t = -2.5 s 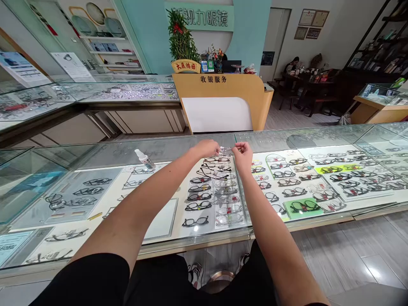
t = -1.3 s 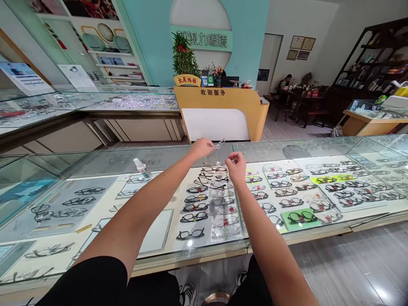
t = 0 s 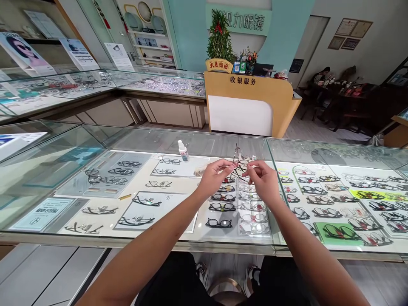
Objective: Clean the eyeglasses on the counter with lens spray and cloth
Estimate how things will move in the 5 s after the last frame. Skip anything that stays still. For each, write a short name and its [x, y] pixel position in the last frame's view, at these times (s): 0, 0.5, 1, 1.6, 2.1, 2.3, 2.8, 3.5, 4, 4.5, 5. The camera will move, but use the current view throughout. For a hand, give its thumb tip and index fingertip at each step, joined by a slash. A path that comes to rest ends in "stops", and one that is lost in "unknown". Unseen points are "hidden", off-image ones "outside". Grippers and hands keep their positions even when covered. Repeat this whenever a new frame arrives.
thin metal-frame eyeglasses: [238, 158] [246, 156] [246, 163] [245, 162] [231, 150] [222, 144] [240, 146] [256, 156] [253, 158] [251, 157] [243, 157]
small lens spray bottle: [183, 151] [183, 151] [183, 151] [183, 151] [183, 151] [183, 151] [183, 151] [183, 151] [182, 151] [203, 162] [220, 172]
left hand: [236, 167]/[235, 169] [233, 165]/[231, 169] [242, 173]/[240, 176] [240, 171]/[239, 174] [227, 158]/[226, 159] [221, 154]/[219, 155] [230, 160]/[228, 161] [217, 154]/[220, 152] [191, 152]/[186, 150] [193, 138]/[206, 163] [227, 161]/[222, 183]
right hand: [248, 166]/[247, 168] [263, 161]/[262, 152] [245, 167]/[245, 170] [246, 167]/[248, 156] [253, 166]/[257, 158] [252, 166]/[257, 160] [244, 170]/[250, 159] [240, 174]/[236, 165] [248, 170]/[241, 169] [253, 169]/[243, 170] [241, 174]/[233, 183]

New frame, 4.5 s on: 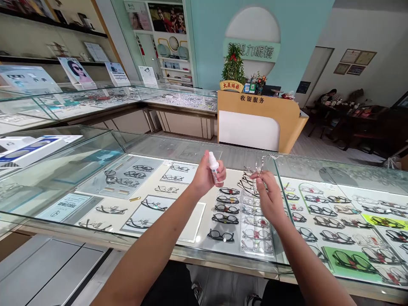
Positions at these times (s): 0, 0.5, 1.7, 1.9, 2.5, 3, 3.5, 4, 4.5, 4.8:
small lens spray bottle: [215, 169] [229, 180] [226, 172] [204, 155] [195, 159] stops
beige cleaning cloth: [209, 179] [209, 179] [209, 179] [209, 179] [209, 179] [214, 176] [231, 167] [239, 171] stops
left hand: [209, 148]/[217, 171] [236, 171]/[229, 191] [230, 166]/[228, 178] [213, 159]/[211, 160] [200, 161]/[192, 153] [213, 182]/[213, 178] [229, 164]/[230, 166] [235, 168]/[235, 171] [236, 171]/[238, 171] [236, 172]/[239, 171]
right hand: [259, 179]/[250, 180] [248, 184]/[240, 192] [257, 177]/[249, 180] [261, 176]/[251, 179] [261, 175]/[252, 178] [262, 175]/[252, 178] [260, 177]/[253, 182] [252, 182]/[244, 190] stops

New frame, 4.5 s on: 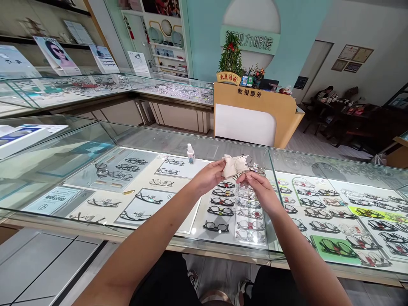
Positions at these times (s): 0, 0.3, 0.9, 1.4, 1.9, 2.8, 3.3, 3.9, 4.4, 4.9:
thin metal-frame eyeglasses: [246, 164] [247, 164] [248, 164] [247, 162] [245, 164] [236, 171] stops
beige cleaning cloth: [234, 165] [233, 166] [234, 164] [234, 163] [240, 164] [240, 172] stops
left hand: [231, 165]/[233, 165] [231, 166]/[234, 165] [224, 156]/[234, 161] [230, 162]/[231, 160] [231, 162]/[236, 167] [236, 164]/[235, 178] [240, 170]/[238, 175] [242, 176]/[238, 174] [237, 171]/[236, 170] [234, 165]/[233, 173]
right hand: [247, 175]/[239, 182] [246, 174]/[239, 183] [247, 174]/[241, 182] [248, 176]/[240, 183] [244, 178]/[237, 185] [236, 182]/[230, 193] [236, 181]/[232, 192] [241, 179]/[237, 185] stops

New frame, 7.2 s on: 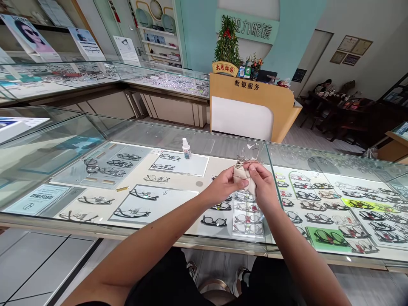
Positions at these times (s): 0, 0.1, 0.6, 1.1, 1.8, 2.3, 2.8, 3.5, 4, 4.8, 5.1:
thin metal-frame eyeglasses: [249, 156] [249, 156] [247, 156] [249, 157] [249, 157] [250, 154] [249, 154] [250, 155] [251, 154] [265, 152] [266, 151]
beige cleaning cloth: [243, 178] [243, 179] [244, 181] [239, 184] [237, 184] [244, 180] [243, 181] [242, 182] [240, 183] [212, 156] [212, 155]
left hand: [250, 180]/[249, 173] [250, 181]/[248, 174] [243, 169]/[243, 178] [243, 169]/[244, 176] [245, 170]/[245, 172] [247, 180]/[247, 175] [243, 169]/[239, 180] [242, 167]/[239, 179] [245, 173]/[238, 178] [212, 143]/[212, 153] [215, 154]/[212, 161]
right hand: [249, 167]/[243, 170] [248, 167]/[243, 170] [247, 167]/[241, 169] [245, 170]/[243, 172] [245, 169]/[243, 170] [250, 168]/[248, 170] [247, 169]/[246, 170] [246, 169]/[245, 170] [246, 171]/[243, 170] [267, 160]/[264, 162] [267, 160]/[265, 162]

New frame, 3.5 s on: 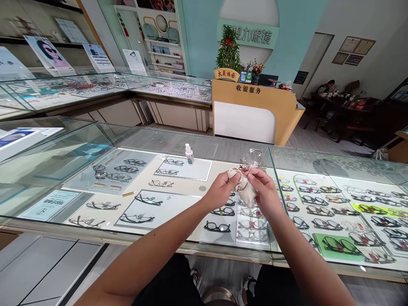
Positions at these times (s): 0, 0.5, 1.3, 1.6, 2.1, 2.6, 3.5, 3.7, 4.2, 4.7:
thin metal-frame eyeglasses: [252, 160] [253, 158] [267, 157] [269, 155] [268, 150] [267, 175] hidden hidden hidden hidden
beige cleaning cloth: [245, 187] [243, 188] [214, 161] [214, 160] hidden hidden hidden hidden hidden hidden
left hand: [244, 173]/[242, 184] [248, 178]/[241, 183] [214, 149]/[215, 158] [217, 159]/[215, 166] [225, 170]/[221, 168] [255, 192]/[258, 145] unknown
right hand: [249, 175]/[248, 175] [248, 176]/[246, 176] [269, 165]/[267, 167] [269, 165]/[267, 167] [271, 165]/[266, 166] [282, 173]/[278, 185] unknown

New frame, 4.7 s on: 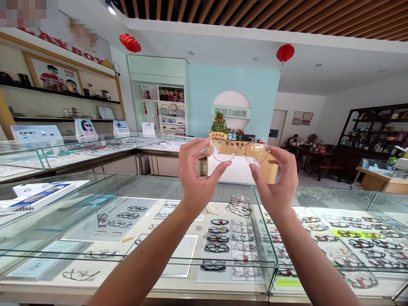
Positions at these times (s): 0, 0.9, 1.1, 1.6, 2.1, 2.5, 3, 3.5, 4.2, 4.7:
thin metal-frame eyeglasses: [240, 152] [241, 150] [242, 151] [237, 156] [230, 178] [229, 188] [228, 190] [228, 193] stops
left hand: [229, 162]/[211, 142] [234, 159]/[217, 140] [233, 158]/[217, 142] [228, 165]/[214, 149] [223, 183]/[214, 174] [223, 191]/[215, 186] [223, 193]/[215, 187] [223, 194]/[216, 188] [224, 195]/[219, 185] [225, 197]/[222, 186]
right hand: [252, 166]/[269, 149] [255, 163]/[267, 149] [254, 163]/[270, 146] [247, 168]/[259, 153] [238, 184]/[243, 176] [235, 192]/[240, 186] [233, 195]/[238, 190] [233, 195]/[238, 192] [240, 188]/[238, 196] [237, 190]/[235, 198]

